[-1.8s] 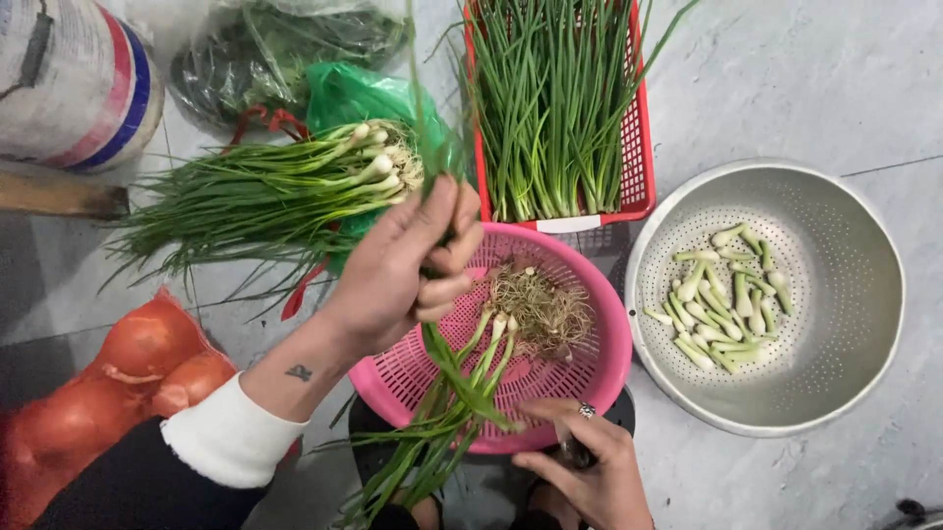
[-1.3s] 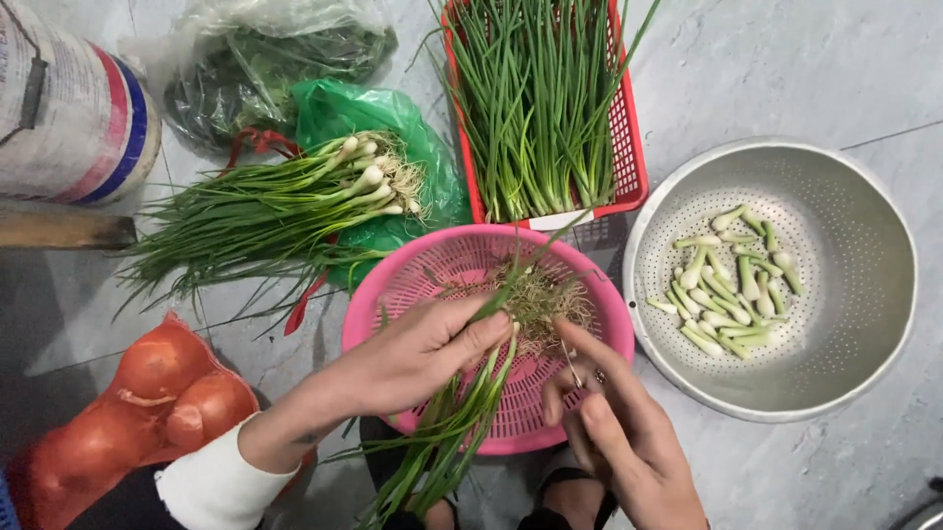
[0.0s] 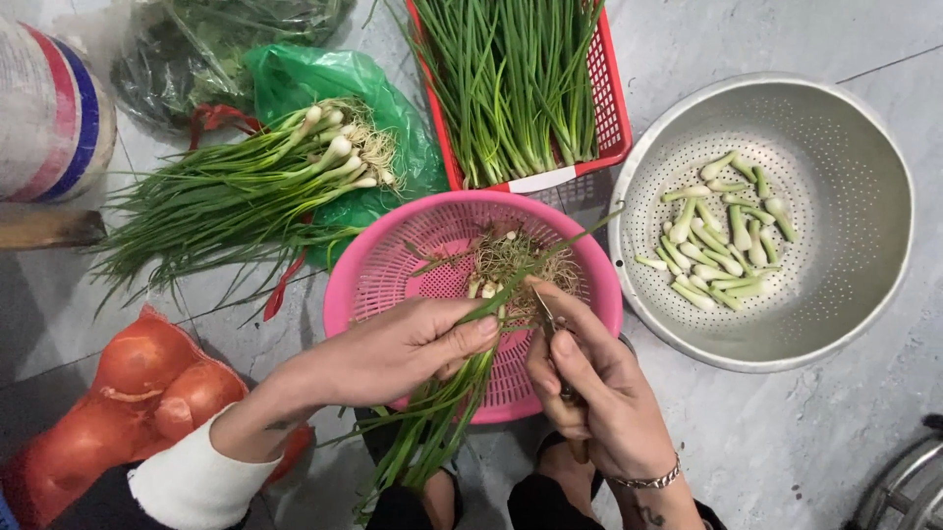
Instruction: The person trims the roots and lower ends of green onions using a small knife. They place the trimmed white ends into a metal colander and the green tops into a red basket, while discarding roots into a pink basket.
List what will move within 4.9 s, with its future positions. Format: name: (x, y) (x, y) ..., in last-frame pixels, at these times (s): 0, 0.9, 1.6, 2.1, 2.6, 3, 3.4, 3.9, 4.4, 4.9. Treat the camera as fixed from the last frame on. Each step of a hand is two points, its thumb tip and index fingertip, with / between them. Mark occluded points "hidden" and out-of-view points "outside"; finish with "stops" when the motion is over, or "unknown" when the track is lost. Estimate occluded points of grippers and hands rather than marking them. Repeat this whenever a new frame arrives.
small knife with wooden handle: (557, 350) (632, 322) (573, 341) (596, 338) (582, 334) (564, 332) (570, 334) (560, 339) (555, 339) (546, 338)
green onion stalk: (457, 331) (444, 335) (438, 348) (373, 333) (342, 160) outside (532, 23) (522, 36) (526, 37) (534, 40)
left hand: (493, 328)/(459, 360) (477, 336)/(447, 366) (464, 356)/(433, 391) (423, 324)/(399, 362) outside/(366, 62) outside outside outside (530, 107)/(502, 79) (582, 79)/(550, 59)
right hand: (558, 341)/(531, 282) (627, 296)/(615, 236) (575, 315)/(554, 269) (598, 318)/(581, 276) (550, 343)/(570, 364) (541, 349)/(551, 323) (544, 342)/(551, 314) (538, 347)/(541, 329) (534, 347)/(535, 332) (527, 347)/(531, 332)

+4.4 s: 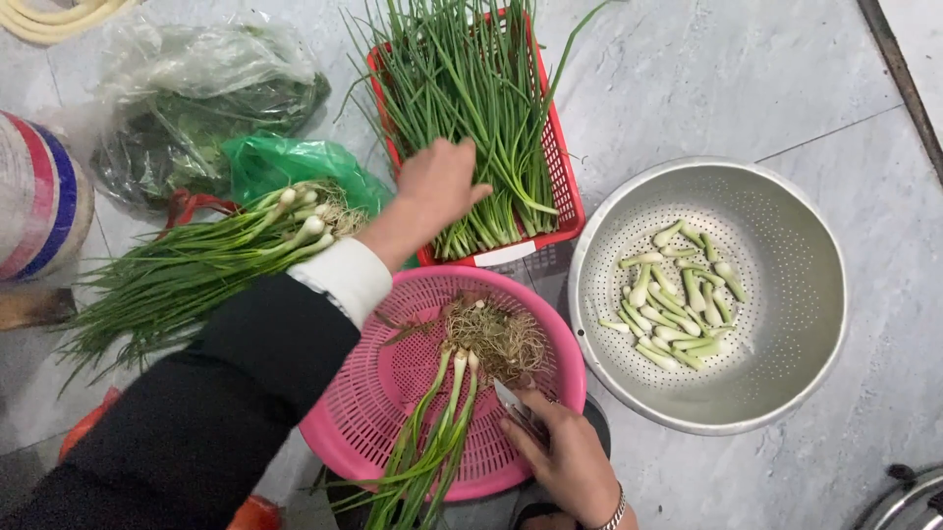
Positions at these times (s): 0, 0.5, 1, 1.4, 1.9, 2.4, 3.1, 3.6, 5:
small knife with wooden handle: (522, 414) (514, 411) (510, 415) (530, 420) (505, 397) (454, 431) (472, 424) (482, 430) (486, 428)
green onion with white bulb: (411, 424) (411, 424) (411, 424) (411, 424) (399, 456) (363, 511) (312, 492) (317, 494) (327, 488)
left hand: (490, 189)/(463, 165) (536, 166)/(507, 146) (506, 215)/(533, 212) (466, 244)/(472, 234) (451, 401)/(434, 391) (417, 416)/(424, 426) (411, 425)/(422, 423) (416, 428)/(426, 445) (421, 442)/(420, 444)
right hand: (502, 423)/(503, 406) (495, 423)/(499, 405) (494, 427)/(493, 408) (512, 442)/(539, 449) (507, 430)/(508, 402) (452, 453)/(447, 382) (466, 437)/(452, 395) (464, 448)/(460, 397) (487, 429)/(471, 400)

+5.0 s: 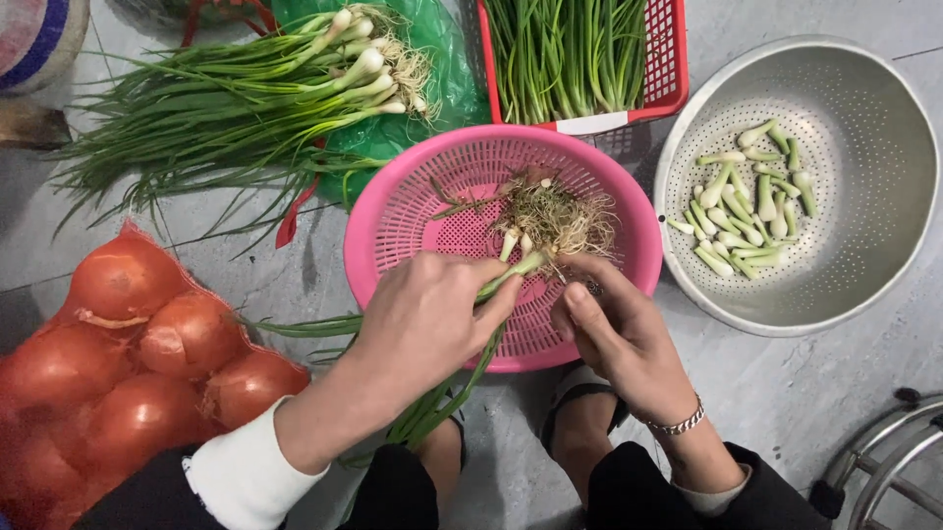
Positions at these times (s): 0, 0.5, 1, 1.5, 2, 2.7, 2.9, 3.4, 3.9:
small knife with wooden handle: (569, 290) (580, 283) (583, 286) (579, 295) (572, 291) (582, 296) (593, 304) (632, 265) (645, 270)
green onion with white bulb: (427, 312) (433, 317) (437, 315) (434, 307) (435, 305) (442, 302) (445, 298) (434, 281) (436, 261)
left hand: (516, 287)/(504, 295) (525, 288)/(500, 313) (528, 286)/(517, 296) (516, 278)/(522, 277) (523, 275)/(531, 264) (527, 274)/(534, 262) (522, 271)/(532, 258) (528, 274)/(522, 243) (551, 296)/(543, 231)
right hand: (573, 289)/(551, 263) (589, 280)/(561, 259) (593, 278)/(559, 254) (579, 291)/(553, 261) (577, 288)/(555, 262) (580, 283)/(562, 260) (597, 272)/(581, 253) (592, 253)/(587, 274) (566, 279)/(565, 271)

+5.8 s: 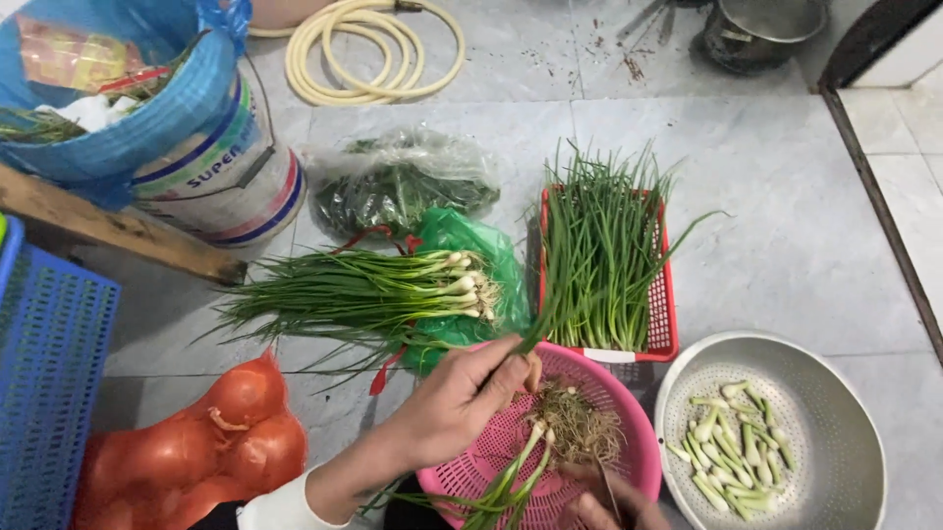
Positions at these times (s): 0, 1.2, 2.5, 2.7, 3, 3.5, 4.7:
small knife with wooden handle: hidden (664, 464) (661, 485) (685, 461) (676, 442) (649, 464) (762, 473)
green onion with white bulb: (508, 368) (512, 439) (520, 448) (522, 452) (520, 469) (488, 388) (642, 407)
left hand: (526, 362)/(538, 379) (532, 445)/(519, 441) (522, 464)/(509, 452) (520, 467)/(502, 457) (519, 484)/(499, 478) (498, 416)/(496, 431) (676, 409)/(643, 387)

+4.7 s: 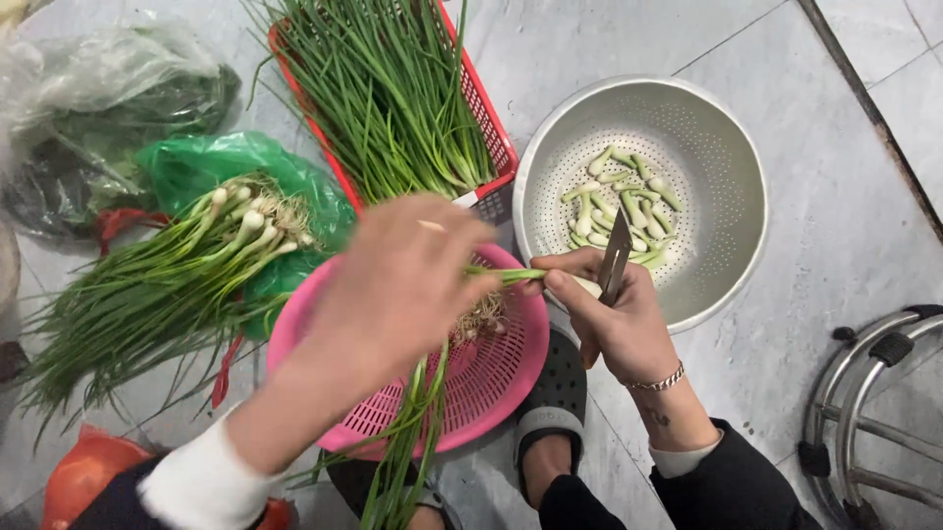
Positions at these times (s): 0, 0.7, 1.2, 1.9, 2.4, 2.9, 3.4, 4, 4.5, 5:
small knife with wooden handle: (613, 268) (596, 305) (601, 297) (630, 302) (598, 301) (514, 341) (473, 354) (472, 355) (469, 352) (466, 347)
green onion with white bulb: (464, 274) (490, 248) (502, 254) (406, 58) (402, 122) hidden hidden hidden hidden hidden
green onion with white bulb: (413, 397) (413, 397) (413, 397) (413, 397) (413, 397) (413, 397) (390, 416) (318, 425) (317, 419) (306, 415)
left hand: (486, 263)/(455, 250) (580, 223)/(563, 271) (594, 238)/(572, 283) (483, 85)/(443, 100) (427, 209)/(449, 184) (413, 322)/(402, 327) (407, 358)/(417, 349) (395, 370)/(407, 359) stops
right hand: (548, 275)/(535, 263) (619, 290)/(596, 246) (612, 286)/(600, 248) (642, 267)/(615, 246) (605, 270)/(580, 255) (510, 314)/(491, 299) (450, 360)/(438, 321) (458, 351)/(438, 318) (461, 346)/(439, 320) (466, 343)/(443, 325)

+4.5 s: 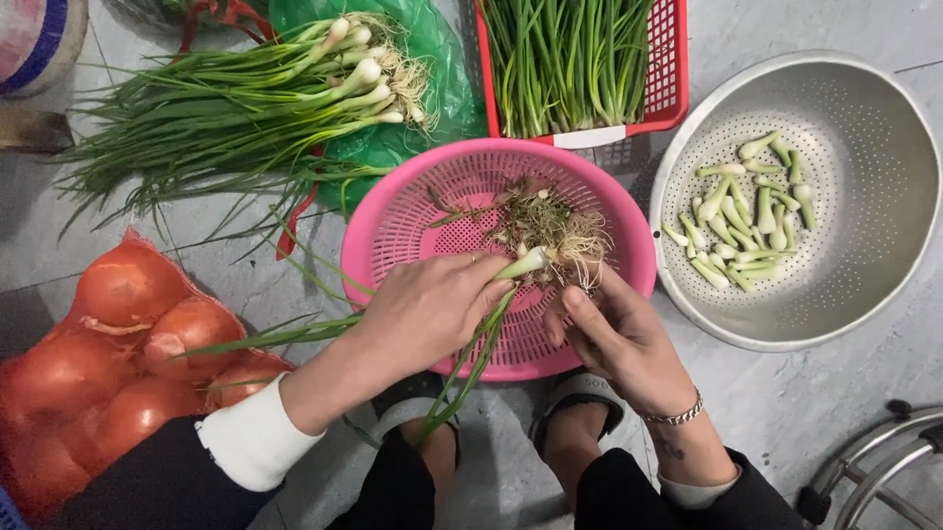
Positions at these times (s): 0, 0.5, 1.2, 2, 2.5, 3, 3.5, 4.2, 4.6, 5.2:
small knife with wooden handle: (575, 299) (572, 292) (576, 301) (666, 279) (676, 311) (615, 338) (567, 367) (611, 368) (545, 391) (613, 276)
green onion with white bulb: (398, 312) (391, 304) (393, 297) (469, 235) (462, 216) (431, 192) (385, 191) (400, 216) (347, 247) (450, 317)
left hand: (502, 288)/(509, 275) (501, 287)/(507, 277) (509, 280)/(498, 291) (571, 351)/(561, 314) (457, 190)/(487, 184) (399, 112)/(437, 105) outside/(351, 19) outside/(319, 23) (345, 41)/(380, 122) (515, 244)/(522, 280)
right hand: (573, 290)/(547, 254) (578, 289)/(550, 261) (572, 288)/(554, 259) (608, 279)/(596, 273) (615, 314)/(610, 306) (556, 366)/(556, 356) (511, 402)/(523, 385) (564, 392)/(563, 374) (526, 393)/(515, 376) (615, 297)/(562, 224)

